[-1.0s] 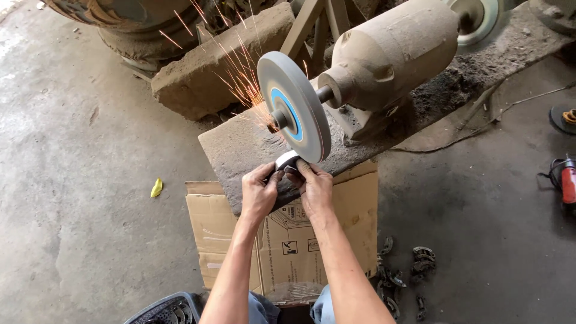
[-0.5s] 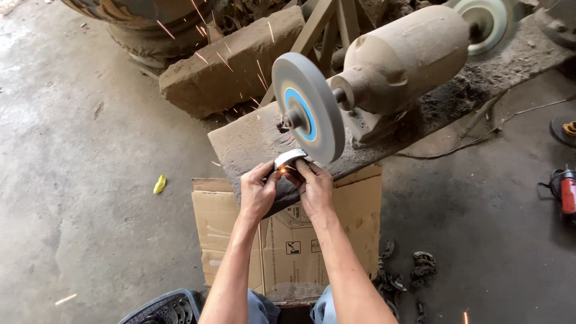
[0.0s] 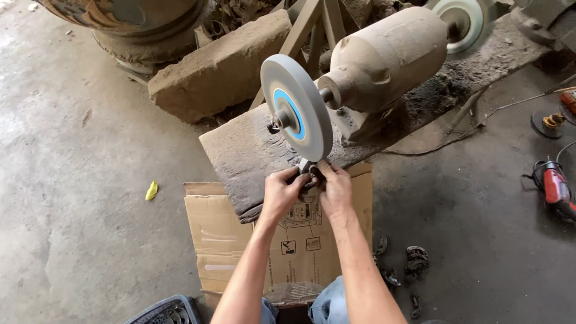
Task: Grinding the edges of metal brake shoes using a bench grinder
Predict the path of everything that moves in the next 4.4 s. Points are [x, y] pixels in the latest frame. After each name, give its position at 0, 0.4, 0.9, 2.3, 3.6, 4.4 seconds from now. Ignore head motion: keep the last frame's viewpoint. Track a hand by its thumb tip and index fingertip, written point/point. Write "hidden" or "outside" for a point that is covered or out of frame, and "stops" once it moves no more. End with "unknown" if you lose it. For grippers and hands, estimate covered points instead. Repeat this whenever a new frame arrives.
curved metal brake shoe: [306, 170] [304, 169] [290, 168] [317, 166] [300, 167] [308, 166]
left hand: [308, 176]/[306, 169] [305, 177]/[306, 170] [285, 180]/[283, 170] [312, 164]/[311, 158] [297, 172]/[300, 170] [293, 172]/[296, 161]
right hand: [317, 159]/[317, 159] [312, 158]/[312, 161] [296, 164]/[298, 165] [328, 148]/[326, 147] [310, 159]/[312, 158] [316, 166]/[318, 163]

